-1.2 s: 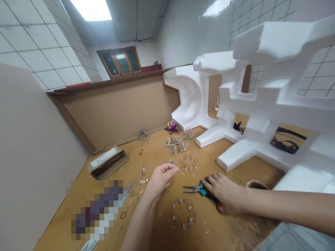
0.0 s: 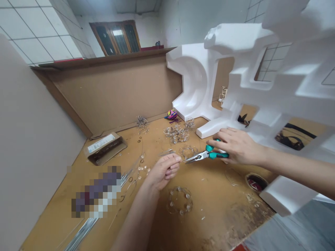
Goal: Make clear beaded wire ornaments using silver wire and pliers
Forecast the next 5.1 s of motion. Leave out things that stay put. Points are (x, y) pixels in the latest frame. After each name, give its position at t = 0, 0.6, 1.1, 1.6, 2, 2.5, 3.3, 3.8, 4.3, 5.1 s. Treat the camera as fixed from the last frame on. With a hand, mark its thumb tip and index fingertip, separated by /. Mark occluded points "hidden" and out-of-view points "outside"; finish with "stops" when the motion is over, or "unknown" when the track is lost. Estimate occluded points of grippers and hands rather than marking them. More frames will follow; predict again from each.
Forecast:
teal-handled needle-nose pliers: (207, 154) (208, 156) (218, 158) (219, 152) (219, 147) (211, 159) (210, 162) (212, 164) (208, 169) (203, 177)
short piece of silver wire: (183, 161) (184, 163) (188, 168) (187, 173) (185, 170) (186, 168) (186, 172) (186, 172) (183, 165) (190, 177)
left hand: (181, 158)/(177, 162) (184, 160)/(179, 164) (192, 165)/(188, 168) (191, 169)/(186, 171) (186, 165)/(181, 167) (185, 164)/(180, 167) (187, 165)/(182, 168) (188, 165)/(183, 168) (182, 165)/(181, 167) (188, 183)/(188, 186)
right hand: (214, 153)/(209, 145) (215, 157)/(209, 148) (236, 160)/(225, 161) unknown

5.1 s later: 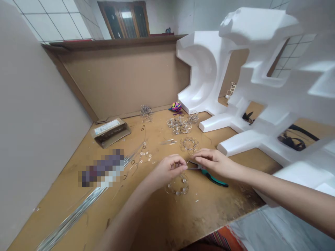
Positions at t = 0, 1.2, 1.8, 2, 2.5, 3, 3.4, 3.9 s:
clear beaded wire ring ornament: (177, 184) (181, 190) (185, 190) (185, 191) (184, 189) stops
left hand: (187, 168)/(186, 170) (177, 180)/(179, 179) (180, 175)/(182, 178) (180, 179)/(182, 178) (178, 179)/(183, 177) (178, 178)/(182, 174) stops
right hand: (197, 161)/(191, 162) (185, 177)/(183, 180) (187, 175)/(186, 178) (187, 175)/(187, 178) (190, 174)/(187, 175) (195, 171)/(191, 170) (191, 175)/(189, 178) (187, 174)/(187, 178)

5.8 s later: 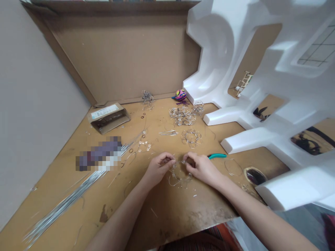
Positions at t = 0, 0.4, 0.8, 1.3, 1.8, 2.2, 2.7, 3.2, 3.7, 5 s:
teal-handled needle-nose pliers: (207, 159) (207, 159) (207, 159) (207, 159) (207, 159) (207, 159) (207, 159) (205, 163) (210, 159) (214, 171)
clear beaded wire ring ornament: (180, 174) (182, 175) (179, 175) (179, 176) (183, 180) (184, 182) (183, 181) (183, 180) (185, 181) (185, 182)
left hand: (176, 161)/(174, 162) (177, 163)/(177, 163) (174, 159)/(175, 162) (178, 164)/(180, 166) (179, 170)/(178, 177) (181, 173)/(181, 179) (181, 166)/(180, 172) (180, 168)/(179, 173) (180, 169)/(181, 175) (183, 172)/(184, 178)
right hand: (189, 164)/(184, 162) (188, 163)/(182, 162) (188, 164)/(187, 166) (188, 167)/(187, 167) (187, 167)/(187, 170) (188, 170)/(186, 171) (187, 172)/(184, 167) (209, 175)/(201, 155) (222, 169)/(212, 158) (237, 178)/(224, 169)

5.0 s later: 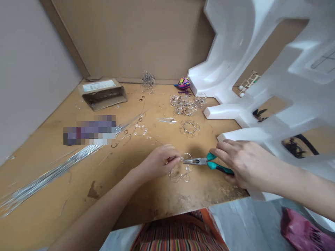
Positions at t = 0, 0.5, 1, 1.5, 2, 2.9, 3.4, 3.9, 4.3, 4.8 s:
teal-handled needle-nose pliers: (208, 161) (209, 160) (211, 163) (210, 163) (215, 148) (197, 149) (203, 154) stops
clear beaded wire ring ornament: (180, 168) (180, 169) (182, 170) (182, 169) (187, 170) (178, 172) (178, 171) (177, 175) (178, 175) (180, 174)
left hand: (179, 158)/(179, 165) (180, 159)/(178, 166) (182, 161)/(181, 168) (182, 160)/(182, 166) (183, 159)/(184, 163) (176, 157)/(178, 157) (174, 155)/(175, 156) (170, 160)/(169, 163) (174, 161)/(176, 165) (175, 161)/(175, 164)
right hand: (230, 169)/(220, 160) (230, 168)/(220, 159) (231, 170)/(225, 164) (226, 172)/(223, 165) (226, 161)/(220, 151) (197, 160)/(196, 153) (198, 160)/(193, 154) (181, 166)/(180, 168) (183, 162)/(183, 167) (184, 167)/(181, 170)

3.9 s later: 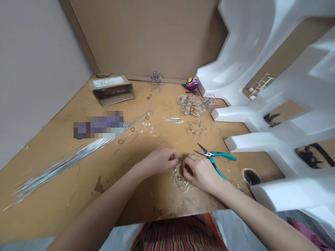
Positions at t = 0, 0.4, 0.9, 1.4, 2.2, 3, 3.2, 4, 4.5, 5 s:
clear beaded wire ring ornament: (183, 176) (183, 176) (186, 175) (187, 175) (191, 176) (188, 177) (187, 176) (187, 181) (187, 180) (189, 178)
left hand: (176, 160)/(175, 163) (181, 162)/(181, 166) (181, 161)/(181, 164) (182, 164)/(184, 166) (185, 162)/(185, 165) (190, 160)/(189, 159) (189, 160)/(189, 159) (187, 163)/(187, 161) (188, 163)/(189, 162) (189, 162)/(189, 160)
right hand: (187, 167)/(186, 169) (189, 163)/(188, 168) (190, 169)/(186, 172) (190, 169)/(188, 170) (196, 166)/(196, 173) (198, 167)/(195, 169) (198, 165)/(196, 169) (195, 170)/(194, 176) (196, 164)/(197, 173) (200, 165)/(198, 170)

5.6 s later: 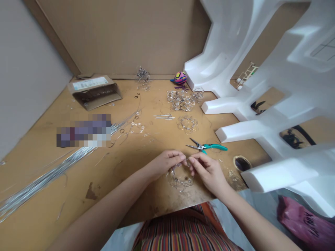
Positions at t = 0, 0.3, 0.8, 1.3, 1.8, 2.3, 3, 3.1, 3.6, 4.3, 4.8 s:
clear beaded wire ring ornament: (181, 175) (181, 175) (181, 174) (186, 167) (179, 172) (178, 177) (179, 178) (179, 177) (184, 173) (184, 171) (183, 170)
left hand: (186, 156)/(186, 165) (186, 159)/(185, 166) (186, 158)/(187, 164) (185, 155)/(185, 156) (186, 156)/(183, 160) (187, 158)/(184, 164) (185, 158)/(183, 163) (185, 157)/(182, 162) (188, 159)/(184, 164) (185, 157)/(184, 165) (186, 157)/(181, 165)
right hand: (191, 160)/(189, 164) (190, 159)/(188, 165) (190, 158)/(190, 164) (198, 154)/(197, 159) (189, 160)/(187, 165) (188, 165)/(187, 170) (188, 167)/(186, 172) (188, 166)/(187, 171) (192, 158)/(192, 163) (194, 160)/(190, 164) (189, 161)/(188, 167)

